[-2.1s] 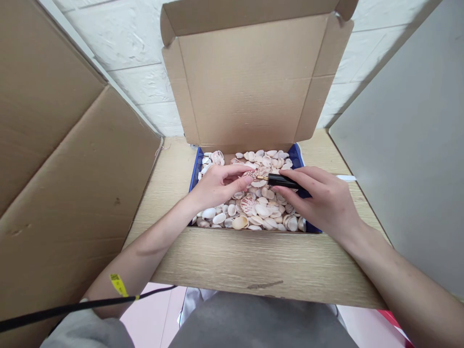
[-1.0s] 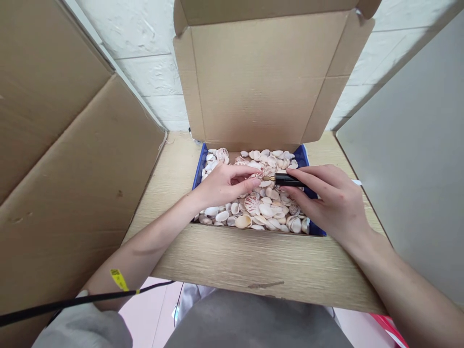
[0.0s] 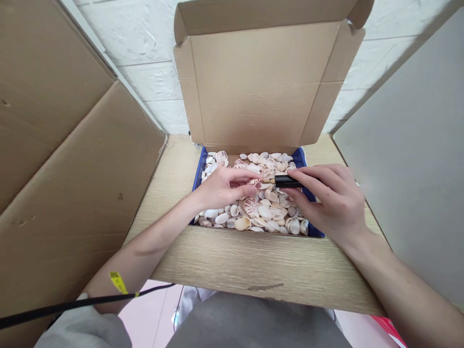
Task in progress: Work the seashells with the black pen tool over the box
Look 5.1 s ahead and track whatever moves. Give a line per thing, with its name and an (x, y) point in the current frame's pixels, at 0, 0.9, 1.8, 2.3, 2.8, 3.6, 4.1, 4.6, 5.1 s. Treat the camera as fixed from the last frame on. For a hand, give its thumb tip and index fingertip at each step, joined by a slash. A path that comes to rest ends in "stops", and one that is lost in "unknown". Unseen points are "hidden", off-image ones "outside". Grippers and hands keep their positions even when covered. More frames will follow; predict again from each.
right hand: (288, 185)/(283, 173) (285, 188)/(284, 176) (280, 192)/(282, 181) (280, 191)/(282, 180) (280, 191)/(281, 183) stops

